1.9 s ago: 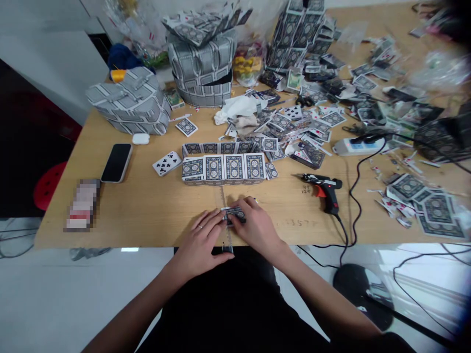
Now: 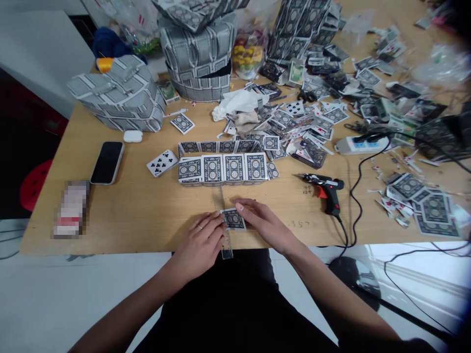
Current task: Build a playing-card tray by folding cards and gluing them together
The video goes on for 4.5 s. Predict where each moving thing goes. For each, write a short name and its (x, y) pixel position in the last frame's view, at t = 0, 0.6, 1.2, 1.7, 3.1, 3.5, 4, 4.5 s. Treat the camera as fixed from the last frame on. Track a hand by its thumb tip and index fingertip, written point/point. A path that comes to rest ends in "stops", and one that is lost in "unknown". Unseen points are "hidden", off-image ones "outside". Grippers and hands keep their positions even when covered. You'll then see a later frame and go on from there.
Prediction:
eight of clubs playing card: (233, 219) (224, 221) (227, 219) (228, 221) (224, 244) stops
left hand: (223, 236)/(229, 229) (223, 237)/(228, 226) (223, 237)/(225, 231) (223, 237)/(225, 232) (218, 239)/(221, 238) (223, 234)/(224, 233) (222, 233)/(225, 228) (221, 232)/(224, 232)
right hand: (234, 205)/(230, 204) (235, 214)/(226, 212) (232, 202)/(228, 207) (236, 221)/(230, 225) (237, 245)/(230, 225) (228, 235)/(227, 228) (229, 233)/(227, 229) (226, 235)/(228, 232)

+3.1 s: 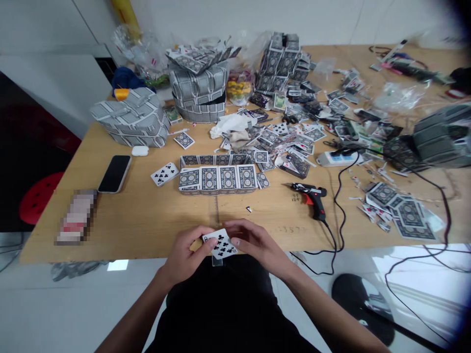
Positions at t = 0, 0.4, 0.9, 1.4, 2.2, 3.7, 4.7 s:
eight of clubs playing card: (220, 244) (221, 243) (221, 246) (222, 246) (221, 239) (245, 145) (262, 202)
left hand: (215, 239)/(218, 239) (219, 236)/(220, 236) (218, 235)/(221, 232) (218, 234)/(220, 236) (217, 234)/(219, 232) (189, 226)/(191, 229) (263, 213)/(266, 192)
right hand: (231, 243)/(225, 226) (224, 235)/(223, 231) (224, 234)/(223, 232) (222, 235)/(224, 234) (221, 241)/(226, 228) (242, 146)/(249, 152) (268, 186)/(258, 194)

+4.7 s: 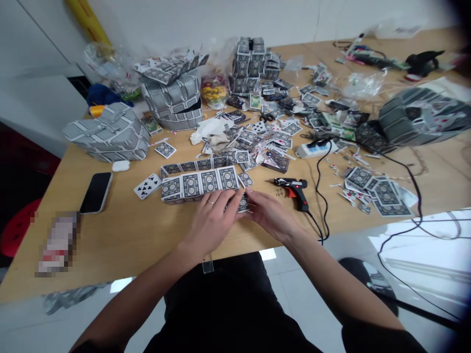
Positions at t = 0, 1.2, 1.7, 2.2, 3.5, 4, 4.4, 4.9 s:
eight of clubs playing card: (241, 203) (231, 179) stops
left hand: (243, 213)/(244, 193) (232, 185)/(234, 175) (232, 187)/(235, 177) (232, 186)/(235, 177) stops
right hand: (245, 187)/(239, 195) (240, 176)/(240, 183) (239, 176)/(238, 180) (237, 174)/(237, 178) (242, 180)/(239, 180) stops

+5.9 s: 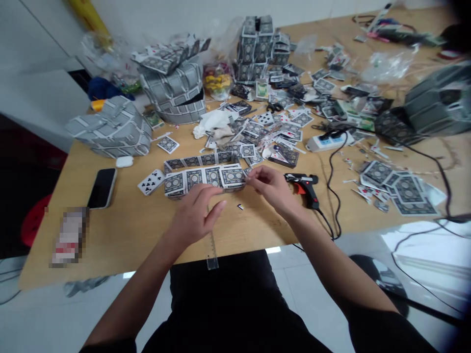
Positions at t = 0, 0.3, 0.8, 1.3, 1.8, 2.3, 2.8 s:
left hand: (220, 204)/(224, 194) (117, 197)/(151, 200) (137, 193)/(159, 196) (142, 195)/(178, 191) (159, 193)/(184, 194) (182, 203)/(185, 208) (153, 205)/(143, 230)
right hand: (244, 178)/(248, 178) (205, 229)/(216, 224) (178, 252)/(190, 234) (190, 241)/(192, 239) (189, 269)/(176, 269) (204, 261)/(199, 266) (264, 284)/(263, 292)

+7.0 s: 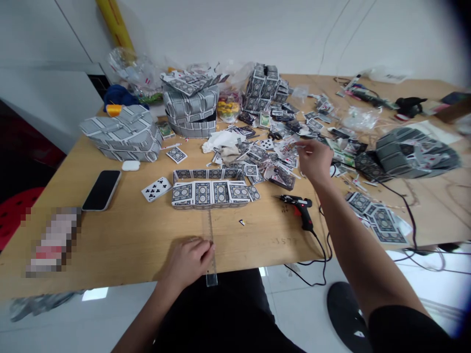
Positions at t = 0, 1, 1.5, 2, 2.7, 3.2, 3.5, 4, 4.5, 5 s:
playing card with dark patterned back: (293, 145) (256, 215) (268, 210) (263, 214) stops
spades playing card: (155, 189) (155, 189) (156, 190) (157, 189) (153, 189) (177, 218) (200, 247) (229, 239) stops
left hand: (211, 245)/(206, 257) (180, 234)/(178, 243) (154, 204)/(151, 195) (156, 196)/(151, 187) (151, 196)/(145, 188) unknown
right hand: (299, 150)/(294, 146) (267, 214)/(263, 215) (282, 210)/(269, 203) (267, 214)/(259, 208) (254, 223)/(245, 218) (238, 233)/(228, 229) (216, 238)/(211, 224) (227, 232)/(225, 230) (224, 238)/(221, 230) (223, 239)/(219, 232)

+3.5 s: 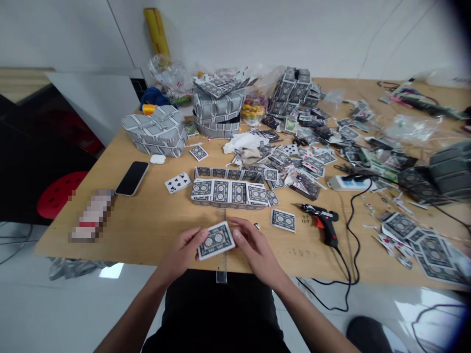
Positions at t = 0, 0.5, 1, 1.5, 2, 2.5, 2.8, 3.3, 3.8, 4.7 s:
spades playing card: (216, 240) (244, 239) (242, 240) (240, 239) (239, 238) (239, 238) (239, 237) (239, 238) (240, 237) (227, 239)
left hand: (210, 231)/(206, 247) (228, 287)/(231, 248) (229, 278)/(232, 244) (234, 279)/(233, 244) stops
right hand: (231, 235)/(227, 222) (241, 233)/(239, 231) (238, 238)/(235, 230) (236, 239)/(233, 232) (236, 240)/(233, 232) (236, 239)/(233, 233) (236, 238)/(233, 232) (237, 239)/(233, 232) (238, 237)/(235, 222) (244, 234)/(231, 235)

